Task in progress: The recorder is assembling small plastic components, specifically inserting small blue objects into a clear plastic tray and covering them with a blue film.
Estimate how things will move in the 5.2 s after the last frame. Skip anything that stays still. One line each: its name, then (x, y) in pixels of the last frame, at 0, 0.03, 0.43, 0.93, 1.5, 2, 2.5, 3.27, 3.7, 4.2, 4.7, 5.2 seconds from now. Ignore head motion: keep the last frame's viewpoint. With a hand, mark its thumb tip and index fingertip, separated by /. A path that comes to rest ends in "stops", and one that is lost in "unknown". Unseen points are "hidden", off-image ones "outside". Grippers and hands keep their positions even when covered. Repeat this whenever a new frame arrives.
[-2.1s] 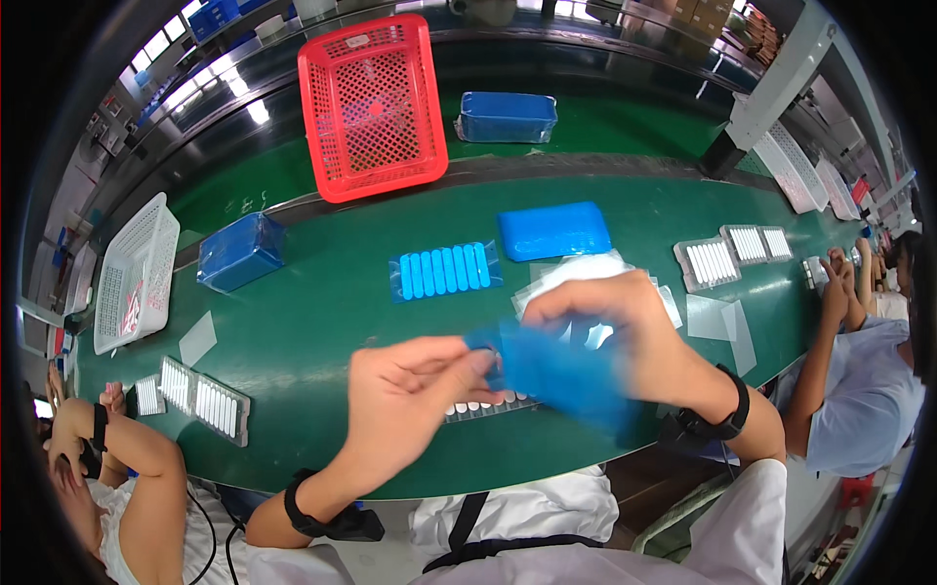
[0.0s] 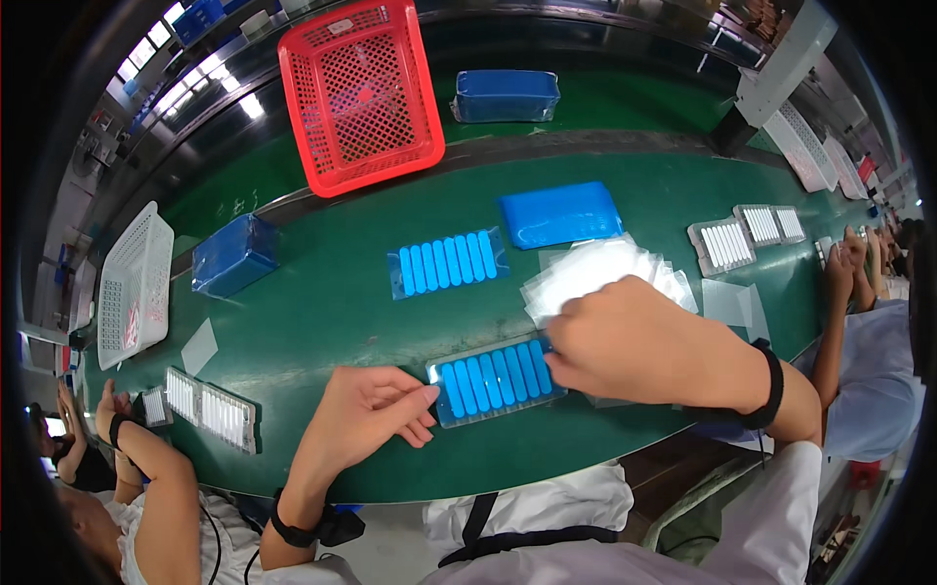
blue film sheet: (495, 380) (494, 380) (439, 295) (444, 258) stops
clear ribbed plastic tray: (495, 382) (495, 382) (495, 382) (492, 383) (274, 328) (281, 315) stops
clear ribbed plastic tray: (722, 246) (722, 246) (722, 246) (710, 244) (629, 320) (540, 362) stops
blue film sheet: hidden hidden hidden hidden hidden (555, 209) (531, 358) (532, 321) (533, 363) (534, 364) (535, 363) (518, 372)
clear backing sheet: hidden hidden hidden hidden hidden hidden hidden (582, 291) (630, 290) (609, 283) stops
left hand: (430, 392)/(431, 400) (432, 393)/(431, 402) (392, 314)/(383, 322) (493, 411)/(501, 346) (311, 360)/(312, 284) (493, 428)/(502, 308) (468, 346)/(470, 315) (472, 358)/(481, 353) (480, 391)/(485, 389) (480, 390)/(486, 387) (481, 386)/(485, 386) (473, 388)/(480, 394)
right hand: (549, 368)/(558, 356) (557, 368)/(570, 359) (489, 293)/(516, 291) (687, 268)/(669, 226) (654, 355)/(597, 290) (576, 240)/(562, 199) (567, 350)/(522, 285) (613, 274)/(603, 258) (636, 265)/(622, 238) (596, 331)/(604, 322) (609, 351)/(617, 344) (544, 371)/(559, 359)

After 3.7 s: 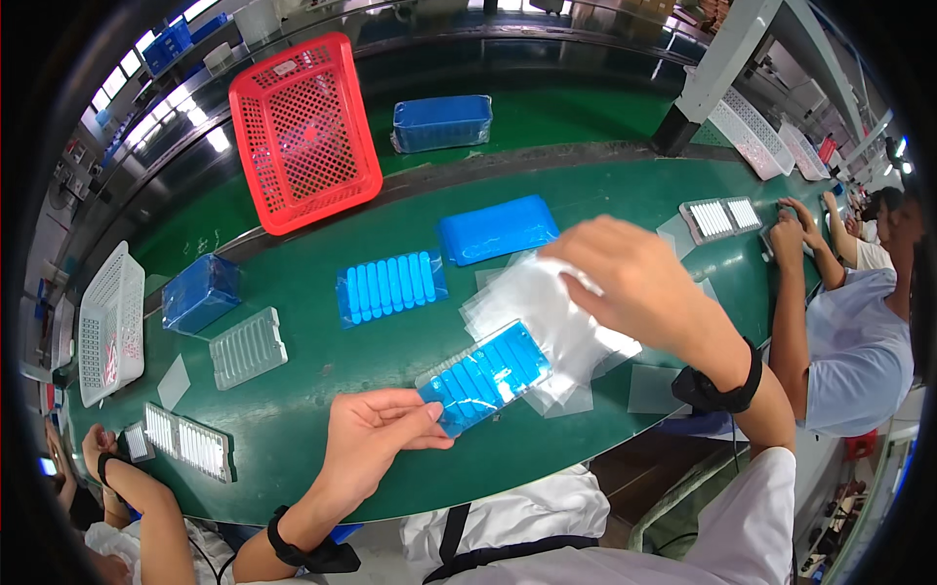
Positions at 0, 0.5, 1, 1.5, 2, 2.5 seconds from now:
blue film sheet: (483, 379) (484, 380) (484, 379) (469, 388) (485, 372) (409, 345)
clear backing sheet: (553, 300) (529, 295) stops
left hand: (434, 409)/(440, 408) (434, 409)/(441, 405) (434, 404)/(439, 404) (428, 407)/(436, 413) (440, 406)/(440, 412) (357, 338)/(350, 349)
right hand: (576, 276)/(559, 251) (543, 344)/(550, 333) (558, 361)/(564, 353) (494, 386)/(507, 373) (535, 345)/(553, 345) (468, 330)/(485, 320)

